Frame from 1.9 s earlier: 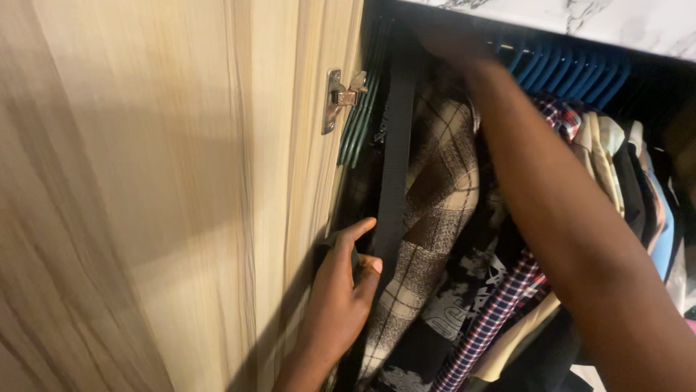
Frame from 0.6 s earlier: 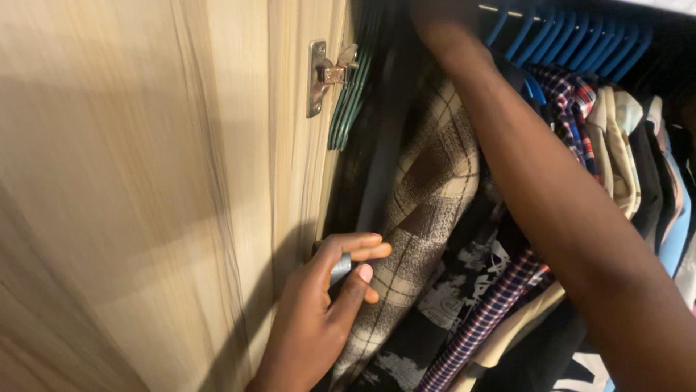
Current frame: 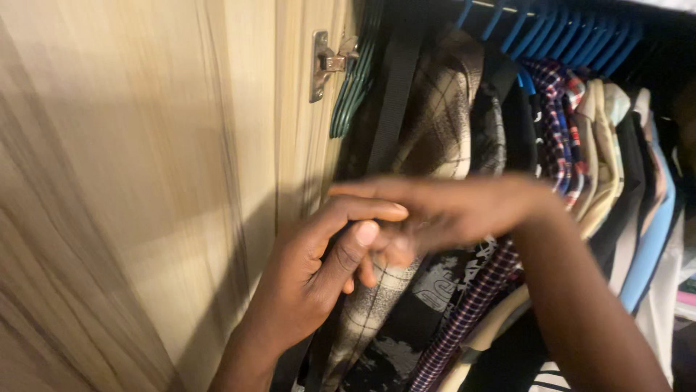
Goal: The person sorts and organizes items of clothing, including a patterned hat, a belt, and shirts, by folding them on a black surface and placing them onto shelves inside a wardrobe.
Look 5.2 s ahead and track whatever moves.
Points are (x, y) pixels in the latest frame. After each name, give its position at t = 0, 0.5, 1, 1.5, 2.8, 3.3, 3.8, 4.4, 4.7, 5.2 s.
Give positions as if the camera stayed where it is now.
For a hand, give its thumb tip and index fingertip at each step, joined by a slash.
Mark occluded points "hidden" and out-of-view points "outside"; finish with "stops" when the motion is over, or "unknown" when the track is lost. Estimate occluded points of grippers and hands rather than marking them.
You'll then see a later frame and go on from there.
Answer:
black belt: (389, 125) (380, 161) (323, 128) (338, 56) (343, 109) (327, 133) (329, 167) hidden hidden hidden
left hand: (370, 225)/(396, 215) (379, 249)/(401, 211) (309, 254)/(311, 186) (342, 134)/(339, 66) (338, 203)/(346, 170) (320, 278)/(322, 266) (332, 281)/(335, 268) outside unknown
right hand: (388, 258)/(341, 216) (411, 141)/(374, 98) (374, 67)/(374, 50) (377, 23)/(382, 20) unknown

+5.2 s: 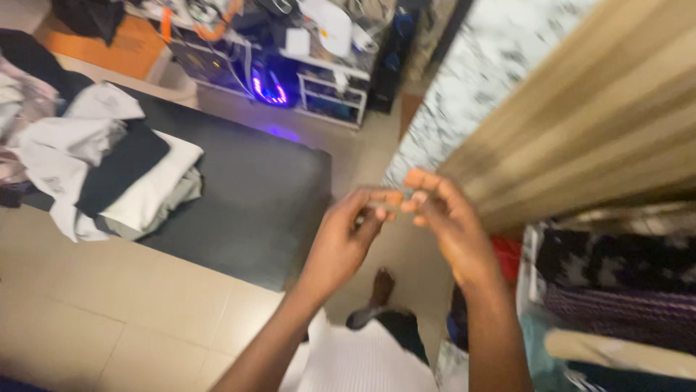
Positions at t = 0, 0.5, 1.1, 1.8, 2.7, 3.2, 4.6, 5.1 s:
black folded garment: (122, 167) (122, 167) (122, 167) (122, 167) (122, 167) (99, 168) (48, 178) outside
white T-shirt with colorful print: (154, 183) (154, 183) (154, 183) (154, 183) (172, 177) (57, 196) outside outside
gray-green garment: (174, 198) (174, 198) (174, 198) (176, 205) (163, 201) (21, 206) outside outside
left hand: (384, 213)/(394, 197) (85, 299)/(90, 273) outside outside outside outside/(24, 184) outside outside
right hand: (421, 192)/(414, 171) (122, 254)/(121, 230) (63, 209)/(64, 198) (168, 201)/(182, 197) (124, 206)/(158, 196) (11, 184)/(24, 175) outside outside

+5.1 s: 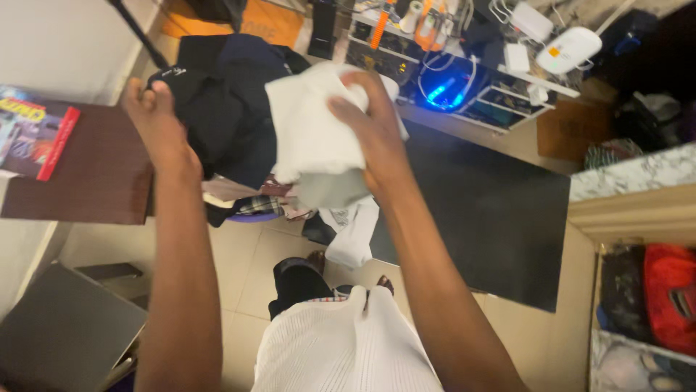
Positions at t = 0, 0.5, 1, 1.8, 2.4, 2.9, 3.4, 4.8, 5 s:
black folded garment: (223, 120) (200, 164) stops
white T-shirt with colorful print: (321, 122) (233, 71) (208, 68) (213, 76) (182, 111) stops
gray-green garment: (328, 187) (236, 150) (274, 119) (433, 194) (486, 172) (519, 169) (478, 159) (324, 184) (328, 190)
white shirt with black pattern: (350, 229) (350, 229) (350, 229) (350, 229) (374, 197) (379, 187) (404, 137) (207, 109) (224, 100)
left hand: (167, 89)/(152, 82) (194, 114)/(194, 105) (175, 107)/(182, 95) (209, 116)/(217, 95) (359, 171)/(348, 145) (365, 163)/(351, 139) (381, 126)/(368, 106) (239, 119)/(246, 91) (258, 128)/(253, 102)
right hand: (334, 109)/(342, 84) (219, 132)/(231, 59) (324, 78)/(322, 56) (481, 150)/(478, 141) (535, 160)/(533, 151) (563, 185)/(564, 175) (517, 174)/(515, 165) (373, 135)/(368, 125) (383, 141)/(379, 130)

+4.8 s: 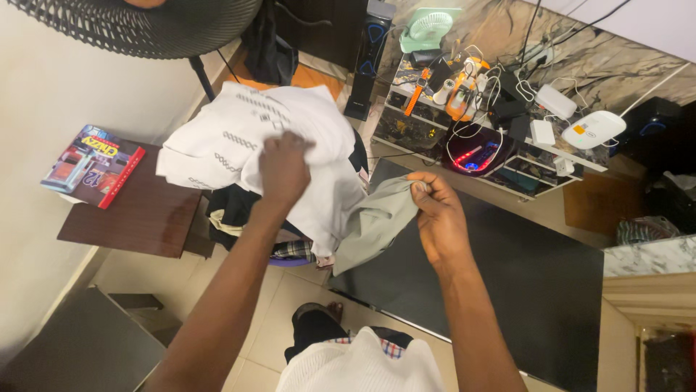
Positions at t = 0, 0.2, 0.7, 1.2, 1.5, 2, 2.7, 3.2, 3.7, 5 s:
gray-green garment: (378, 221) (381, 227) (374, 221) (363, 216) (397, 200) (382, 206) (417, 200) (466, 223) (456, 157) hidden
white shirt with black pattern: (283, 152) (294, 147) (293, 164) (297, 157) (307, 137) (312, 117) (326, 143) (329, 157) (285, 130) (447, 280)
left hand: (301, 163)/(311, 142) (313, 172)/(313, 151) (224, 95)/(223, 78) (299, 103)/(295, 94) (303, 105)/(306, 96) (301, 88)/(297, 76) (408, 202)/(406, 192) (407, 191)/(396, 181) (367, 153)/(358, 141) (378, 135)/(377, 133)
right hand: (415, 188)/(411, 179) (423, 193)/(420, 184) (384, 167)/(381, 158) (347, 176)/(344, 167) (372, 170)/(379, 157) (390, 159)/(389, 161) (469, 225)/(449, 227) (479, 208)/(472, 193) (486, 145)/(490, 124) (429, 164)/(432, 160)

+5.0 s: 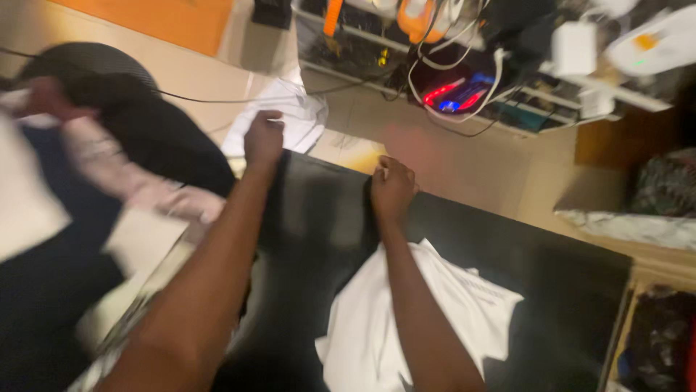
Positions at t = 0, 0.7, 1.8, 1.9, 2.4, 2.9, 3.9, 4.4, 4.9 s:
plain white garment: (285, 118) (293, 133) (599, 241) hidden hidden hidden hidden hidden hidden
left hand: (279, 125)/(278, 118) (273, 140)/(253, 125) outside unknown
right hand: (379, 171)/(385, 160) (428, 198)/(426, 195) (609, 261)/(534, 217) outside unknown

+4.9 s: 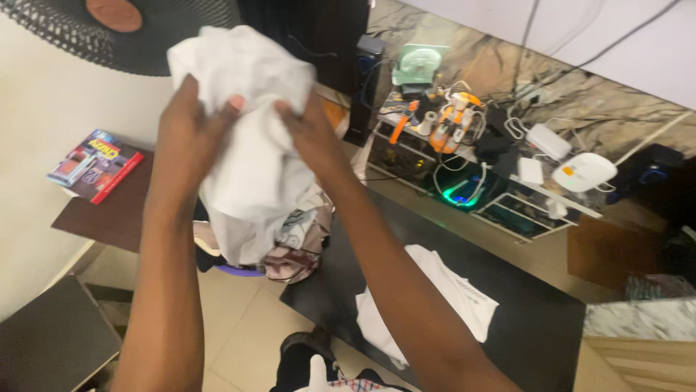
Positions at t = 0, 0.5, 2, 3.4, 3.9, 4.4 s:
white shirt with black pattern: (435, 303) (435, 303) outside (605, 351) (579, 323) (600, 351)
plain white garment: (248, 131) (247, 124) (405, 231) stops
left hand: (249, 117)/(226, 95) (232, 143)/(209, 121) outside outside (617, 246)/(656, 227) (644, 299)/(676, 284)
right hand: (284, 108)/(293, 93) (338, 201)/(349, 178) outside/(695, 327) (584, 343)/(617, 307) (641, 338)/(625, 317) (647, 336)/(671, 312)

